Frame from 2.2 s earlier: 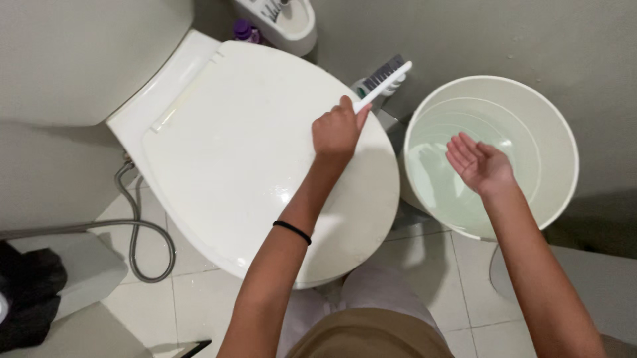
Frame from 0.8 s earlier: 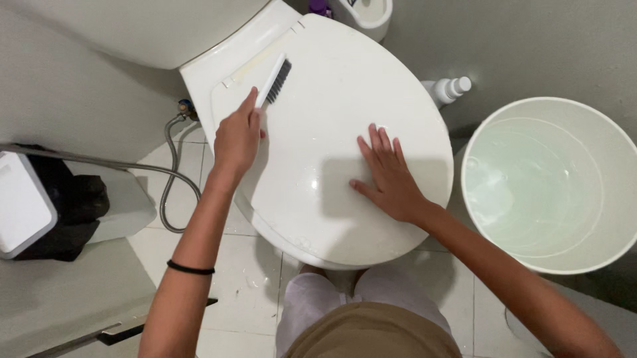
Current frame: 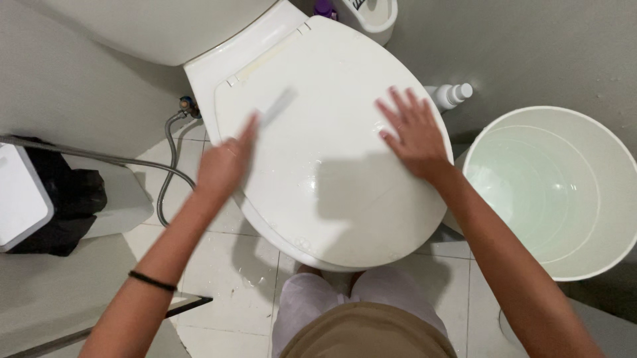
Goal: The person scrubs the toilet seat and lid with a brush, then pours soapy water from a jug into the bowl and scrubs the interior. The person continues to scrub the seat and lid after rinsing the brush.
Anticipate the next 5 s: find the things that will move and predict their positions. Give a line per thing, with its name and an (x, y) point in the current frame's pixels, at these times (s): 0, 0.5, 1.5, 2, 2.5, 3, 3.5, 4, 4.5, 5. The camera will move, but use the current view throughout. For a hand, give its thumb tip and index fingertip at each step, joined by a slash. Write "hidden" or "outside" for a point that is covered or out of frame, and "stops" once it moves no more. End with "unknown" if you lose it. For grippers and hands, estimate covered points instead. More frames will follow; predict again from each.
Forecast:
white scrub brush with dark bristles: (269, 112) (289, 90) (305, 134) (339, 177) (331, 199) (347, 198) (362, 189) (368, 180) (356, 201) (352, 222)
left hand: (247, 139)/(253, 112) (285, 118)/(289, 93) (282, 175)/(282, 142) (298, 209)/(316, 175) (286, 219)/(308, 191) (292, 218)/(317, 192) (324, 209)/(334, 184) (331, 199)/(341, 172) (325, 210)/(331, 188) (307, 235)/(322, 210)
right hand: (373, 137)/(369, 105) (398, 122)/(394, 94) (400, 122)/(397, 96) (400, 127)/(401, 99) (394, 132)/(406, 103) (388, 144)/(407, 115) (390, 142)/(403, 115) (391, 150)/(403, 121) (390, 156)/(394, 124) (394, 152)/(388, 123)

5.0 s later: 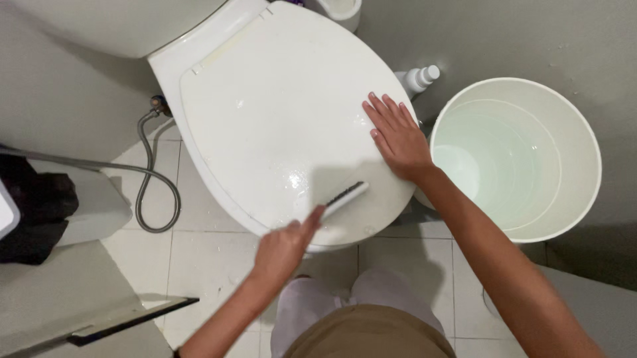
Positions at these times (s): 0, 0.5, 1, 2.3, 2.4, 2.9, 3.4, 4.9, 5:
white scrub brush with dark bristles: (337, 203) (342, 197) (334, 171) (203, 149) (196, 148) (256, 154) (277, 165) (257, 197) (259, 194)
left hand: (293, 219)/(307, 193) (301, 221)/(315, 187) (293, 200)/(311, 164) (206, 176)/(196, 159) (201, 178)/(187, 157) (244, 189)/(238, 159) (247, 205)/(254, 172) (246, 226)/(244, 199) (249, 223)/(245, 196)
right hand: (373, 128)/(365, 100) (369, 127)/(361, 97) (367, 126)/(360, 97) (334, 138)/(344, 100) (334, 138)/(343, 100) (334, 137)/(343, 100) (334, 140)/(342, 102) (373, 234)/(303, 199) (373, 233)/(303, 211)

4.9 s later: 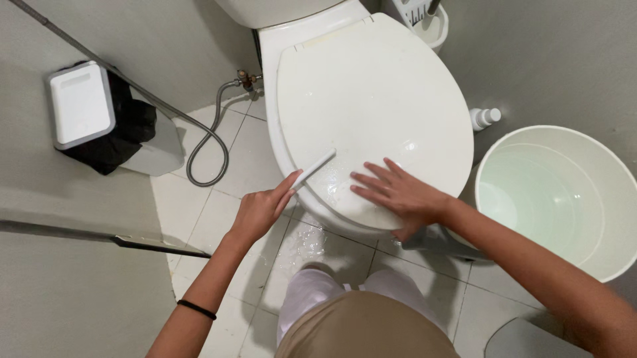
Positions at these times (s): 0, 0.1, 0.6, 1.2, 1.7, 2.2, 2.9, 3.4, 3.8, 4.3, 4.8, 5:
white scrub brush with dark bristles: (310, 172) (312, 170) (317, 162) (315, 107) (323, 28) outside outside outside outside outside outside outside
white toilet lid: (373, 121) (373, 121) (373, 121) (397, 109) (415, 6) outside outside outside outside outside outside outside
left hand: (292, 194)/(298, 170) (294, 193)/(300, 168) (304, 185)/(307, 162) (301, 144)/(301, 129) (311, 80)/(299, 38) outside outside outside outside outside outside outside
right hand: (402, 238)/(351, 185) (402, 237)/(347, 195) (378, 235)/(352, 232) (410, 198)/(410, 200) (366, 42)/(350, 32) outside outside (306, 20)/outside (330, 10)/outside (349, 40)/(356, 4) (344, 9)/outside outside

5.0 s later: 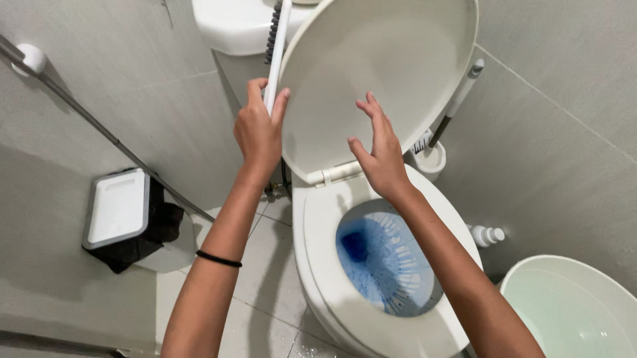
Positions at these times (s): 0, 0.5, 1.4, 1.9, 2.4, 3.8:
white scrub brush with dark bristles: (277, 55) outside outside outside outside (316, 5)
white toilet lid: (376, 80) (358, 92) (356, 75) (367, 86) (358, 92) (381, 39)
white plastic dipper jug with handle: outside outside outside outside outside (391, 93)
left hand: (286, 90)/(270, 89) (301, 22)/(291, 36) (339, 20)/(307, 12) (343, 35)/(308, 25) (317, 23)/(292, 9) (301, 37)/(294, 31)
right hand: (350, 140)/(358, 103) outside outside unknown

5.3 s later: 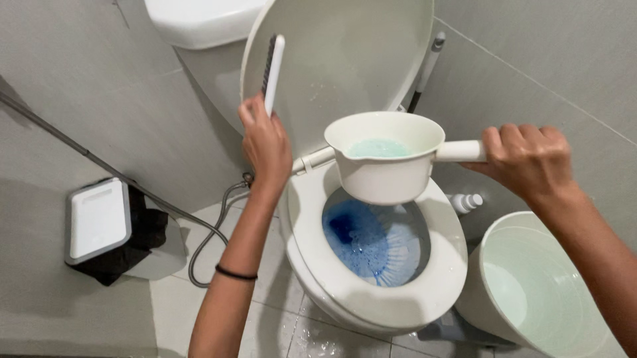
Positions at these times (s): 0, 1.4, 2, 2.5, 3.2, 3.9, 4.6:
white scrub brush with dark bristles: (272, 80) (244, 38) (251, 152) (292, 169) (311, 188) (298, 214) (312, 160)
white plastic dipper jug with handle: (384, 154) (372, 189) (351, 199) (346, 213) (332, 210) (304, 221) (318, 221)
left hand: (272, 112)/(262, 93) (236, 69)/(238, 49) (241, 168)/(244, 154) (278, 189)/(281, 173) (297, 193)/(307, 183) (285, 222)/(289, 217) (299, 161)/(308, 157)
right hand: (460, 161)/(511, 160) (441, 201)/(493, 203) (419, 207)/(463, 207) (407, 221)/(443, 215) (385, 221)/(422, 222) (360, 270)/(376, 275) (371, 272)/(382, 282)

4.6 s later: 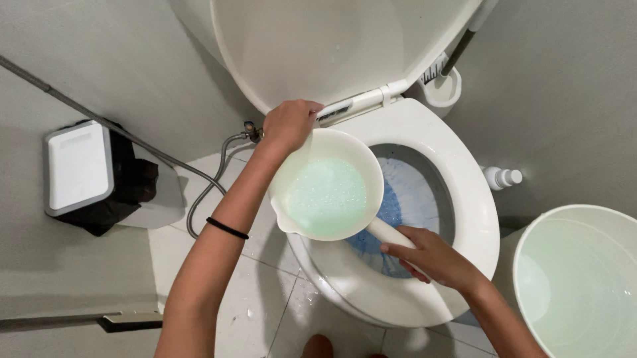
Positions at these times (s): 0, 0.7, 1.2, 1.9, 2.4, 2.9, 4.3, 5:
white scrub brush with dark bristles: (326, 112) (324, 120) (321, 184) (321, 174) (342, 193) (331, 96) (396, 101) (407, 96)
white plastic dipper jug with handle: (327, 185) (329, 183) (325, 181) (325, 177) (329, 177) (339, 179) (469, 139) (476, 141)
left hand: (311, 113)/(321, 108) (308, 138)/(307, 134) (306, 188)/(309, 190) (305, 178)/(305, 179) (327, 193)/(327, 189) (307, 110)/(315, 101) (373, 130)/(374, 120) (378, 127)/(384, 110)
right hand: (382, 247)/(392, 256) (380, 245)/(393, 257) (372, 237)/(364, 216) (369, 236)/(364, 215) (374, 239)/(370, 211) (382, 244)/(376, 218) (464, 237)/(478, 200) (468, 229)/(481, 193)

